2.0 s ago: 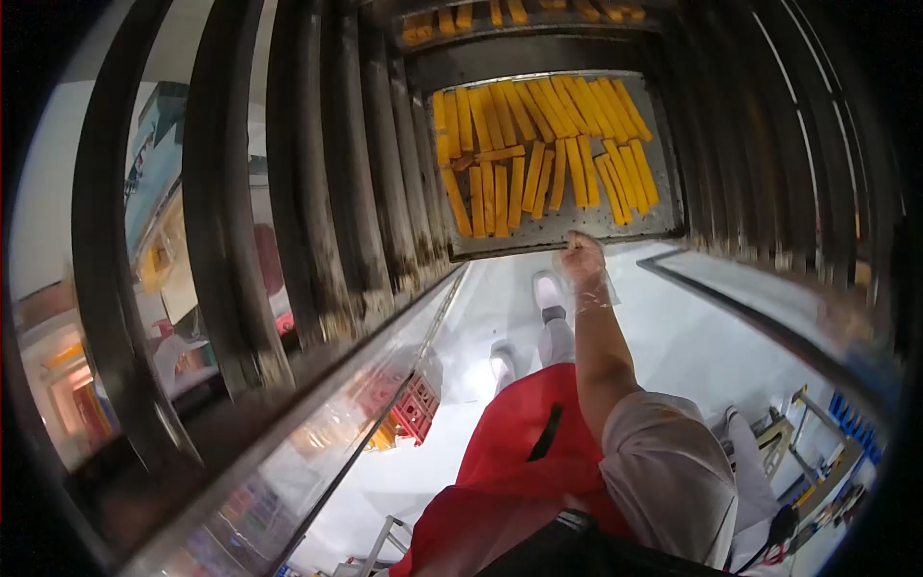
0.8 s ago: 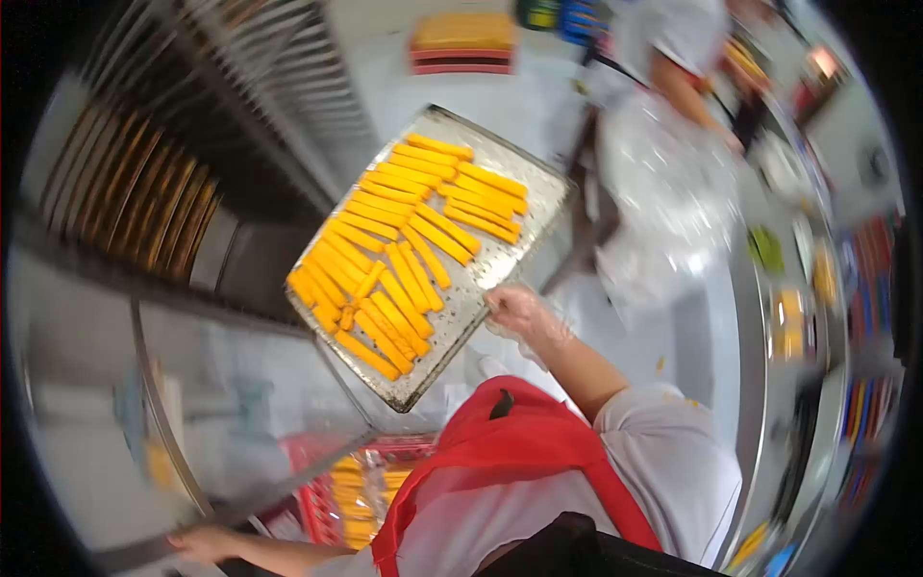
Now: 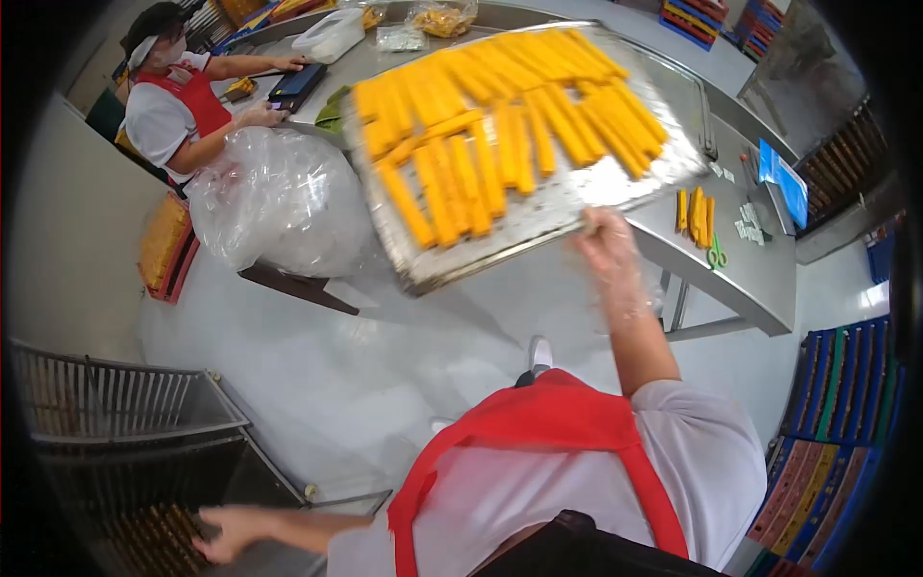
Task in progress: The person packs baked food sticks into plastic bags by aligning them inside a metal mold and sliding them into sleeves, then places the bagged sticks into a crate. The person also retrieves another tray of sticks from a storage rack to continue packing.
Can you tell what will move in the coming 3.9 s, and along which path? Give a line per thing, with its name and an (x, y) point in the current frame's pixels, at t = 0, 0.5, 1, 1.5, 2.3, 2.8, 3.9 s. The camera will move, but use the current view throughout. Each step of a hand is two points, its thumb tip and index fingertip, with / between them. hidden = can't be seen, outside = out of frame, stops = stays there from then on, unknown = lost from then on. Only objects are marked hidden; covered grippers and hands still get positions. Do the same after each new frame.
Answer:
metal baking tray: (522, 149) (663, 104) (623, 66) stops
metal scoop mold with handle: (564, 111) (564, 111) (564, 111) (585, 113) (586, 121) (568, 120) (582, 126)
bunch of yellow baked sticks: (635, 118) (733, 120) (680, 76) (690, 83) (689, 78) (690, 83) (584, 123)
left hand: (192, 512)/(191, 536) (213, 273)/(198, 278) (424, 58)/(423, 55) (561, 131)/(566, 93) (566, 139)/(569, 99) (544, 135)/(549, 89) (554, 139)/(569, 104)
right hand: (593, 212)/(591, 213) (679, 150)/(683, 157) (631, 120)/(628, 129) (693, 104)/(697, 98) (687, 96)/(702, 83) (689, 103)/(694, 105) (667, 85)/(675, 86)

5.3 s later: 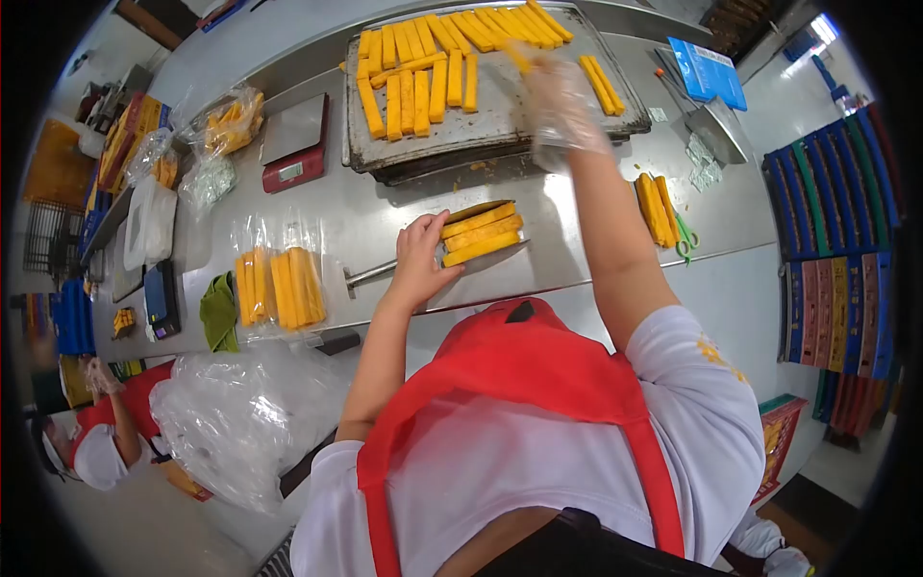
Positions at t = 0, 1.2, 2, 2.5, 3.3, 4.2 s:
metal scoop mold with handle: (479, 235) (483, 227) (464, 237) (462, 239) (464, 235) (464, 221)
bunch of yellow baked sticks: (522, 61) (486, 225) (466, 235) (465, 235) (468, 233) (447, 226)
bunch of yellow baked sticks: (453, 82) (453, 82) (448, 73) (507, 79) (507, 84) (502, 217)
left hand: (459, 268)/(445, 211) (465, 267)/(461, 207) (448, 275)/(421, 218) (447, 274)/(423, 220) (448, 272)/(424, 216) (443, 258)/(412, 179)
right hand: (537, 71)/(530, 58) (521, 216)/(516, 175) (442, 90)/(453, 74) (507, 101)/(513, 87) (506, 113)/(522, 97) (538, 236)/(515, 198)

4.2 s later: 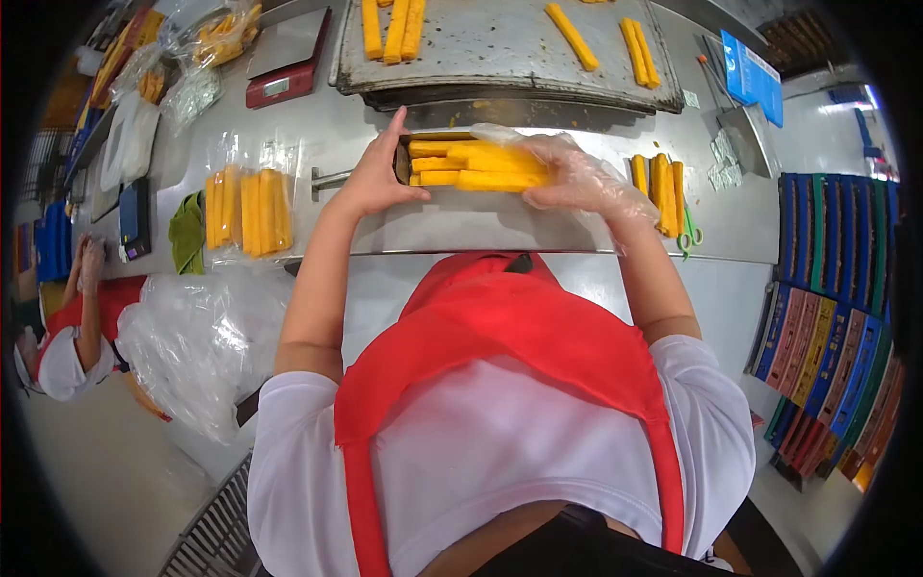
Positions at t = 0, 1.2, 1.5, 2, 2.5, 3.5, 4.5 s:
metal scoop mold with handle: (454, 162) (499, 164) stops
small white sachet: hidden hidden hidden hidden (648, 195) (512, 275) hidden
left hand: (424, 199)/(404, 108) (471, 191)/(451, 98) (423, 209)/(383, 164) (278, 431)/(290, 419) (183, 372)/(173, 370) (183, 390)/(181, 382) (183, 391)/(178, 382)
right hand: (534, 196)/(517, 148) (714, 173)/(713, 170) (710, 173)/(718, 170) (724, 159)/(728, 156) (655, 190)/(652, 173) (512, 273)/(522, 234) (239, 386)/(243, 365)

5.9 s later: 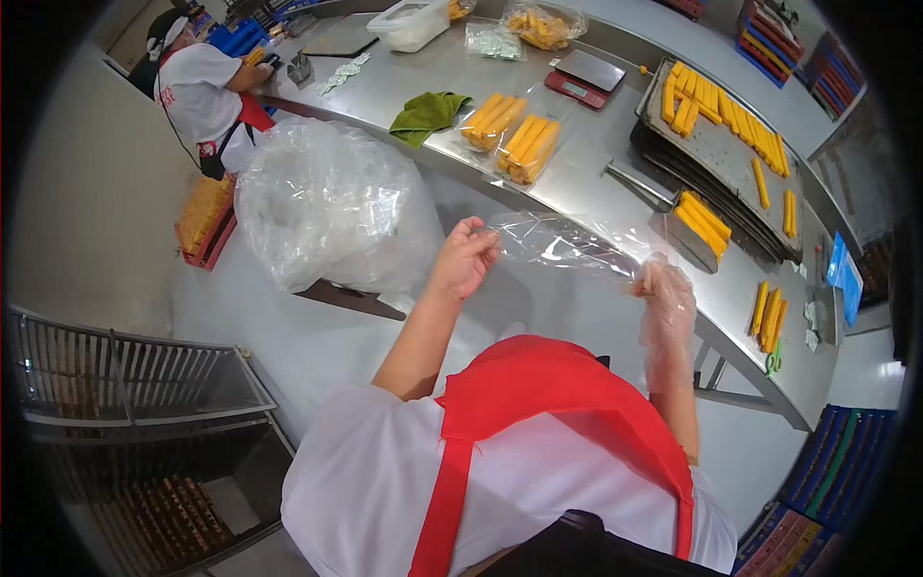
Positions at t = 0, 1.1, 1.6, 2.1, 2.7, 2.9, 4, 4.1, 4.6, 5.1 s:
metal scoop mold with handle: (697, 231) (697, 231) (697, 231) (697, 231) (697, 231) (697, 231) (697, 231) (697, 231) (698, 230) (707, 257)
clear plastic sleeve bag: (565, 242) (588, 272) (585, 289) (583, 256) (604, 265) (619, 280) (570, 273) (573, 269) (562, 128) (639, 203)
bunch of yellow baked sticks: (704, 222) (704, 222) (704, 222) (704, 222) (704, 222) (704, 222) (704, 222) (704, 222) (703, 222) (717, 250)
small white sachet: hidden (655, 298) (659, 314) (657, 301) hidden hidden (654, 240) hidden hidden hidden
left hand: (491, 235)/(486, 225) (536, 292)/(556, 275) (511, 270)/(537, 249) (500, 236)/(533, 222) (517, 192)/(531, 180) (562, 222)/(564, 204) (549, 272)/(566, 239) (559, 269)/(571, 242) (510, 113)/(550, 72) (630, 169)/(662, 166)
right hand: (653, 270)/(647, 285) (664, 271)/(660, 278) (661, 287)/(658, 295) (655, 279)/(653, 279) (684, 277)/(679, 277) (707, 299)/(703, 298) (649, 247)/(649, 215) (605, 239)/(605, 212) (667, 187)/(636, 197) (701, 258)/(684, 250)

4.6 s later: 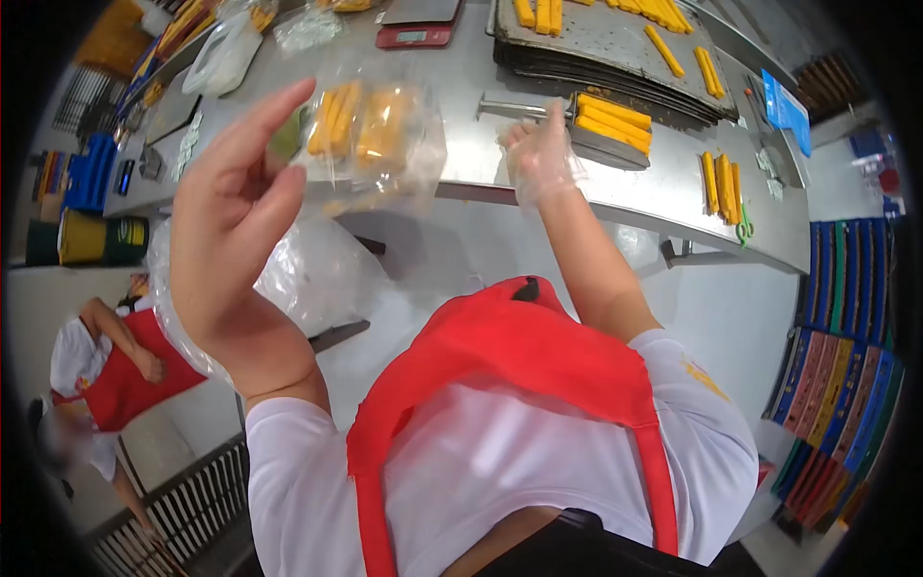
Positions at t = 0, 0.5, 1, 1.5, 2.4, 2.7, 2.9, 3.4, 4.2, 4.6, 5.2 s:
metal scoop mold with handle: (611, 130) (634, 154) (655, 196) (645, 171) (556, 138) (629, 168) (649, 197) (609, 150) (611, 148) (605, 141) (600, 134)
clear plastic sleeve bag: (372, 141) (529, 153) (593, 148) (551, 113) (536, 130) (505, 132) (498, 87) outside outside outside outside
bunch of yellow baked sticks: (614, 121) (642, 146) (663, 191) (649, 169) (525, 128) (506, 130) (499, 81) outside outside outside outside
left hand: (287, 186)/(307, 92) (496, 124)/(537, 97) (591, 135)/(612, 111) (602, 141)/(608, 112) (564, 159)/(586, 107) (537, 153)/(562, 103) (488, 103)/(493, 29) outside outside outside outside
right hand: (556, 101)/(526, 123) (627, 165)/(604, 161) (707, 226)/(698, 243) (685, 193)/(688, 219) (605, 137)/(634, 124) (675, 173)/(678, 156) (690, 196)/(693, 179) (649, 168)/(656, 158) (648, 167)/(658, 162) (640, 157)/(649, 157) (634, 157)/(647, 155)

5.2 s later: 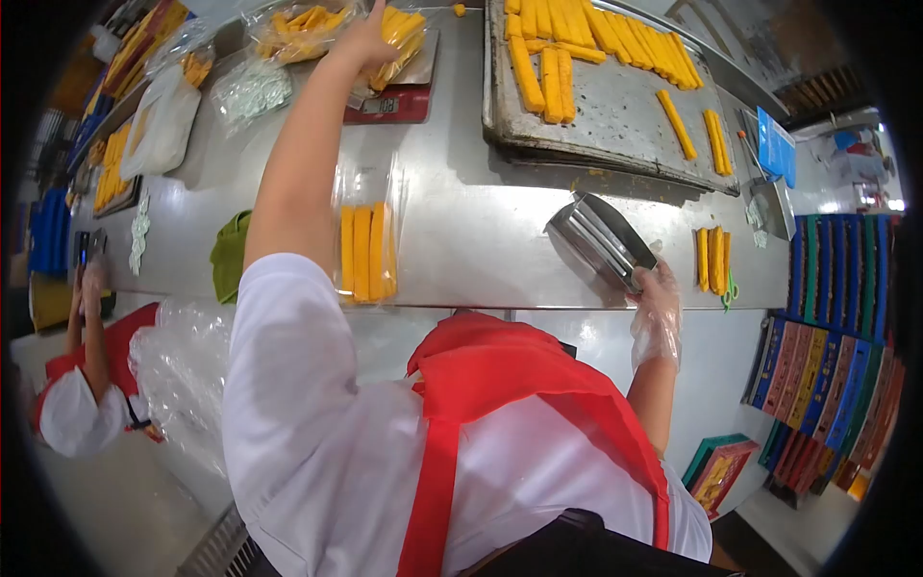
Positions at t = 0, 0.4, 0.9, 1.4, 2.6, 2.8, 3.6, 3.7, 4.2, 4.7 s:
metal scoop mold with handle: (606, 242) (601, 250) (588, 251) (587, 241) (591, 255) (598, 261) (613, 265) (613, 263) (610, 254) (590, 249)
clear plastic sleeve bag: (392, 46) (267, 198) (297, 219) stops
bunch of yellow baked sticks: (392, 46) (269, 204) (299, 224) stops
bunch of yellow baked sticks: (679, 61) (679, 61) (679, 61) (679, 60) (636, 189) (597, 211) (585, 252) (583, 249) (578, 243) (570, 246)
left hand: (393, 55)/(374, 5) (269, 216)/(222, 137) (308, 232)/(255, 193) (573, 289)/(555, 226) (550, 284)/(563, 212) (555, 278)/(577, 215) (562, 280)/(595, 213) (561, 278)/(592, 210) (564, 276)/(585, 206) (550, 279)/(562, 208)
right hand: (639, 270)/(649, 254) (638, 270)/(637, 264) (681, 209)/(676, 210) (696, 87)/(706, 77) (693, 231)/(674, 210) (681, 256)/(654, 236) (651, 259)/(645, 276) (644, 264)/(643, 265) (693, 225)/(682, 218) (673, 64)/(677, 53)

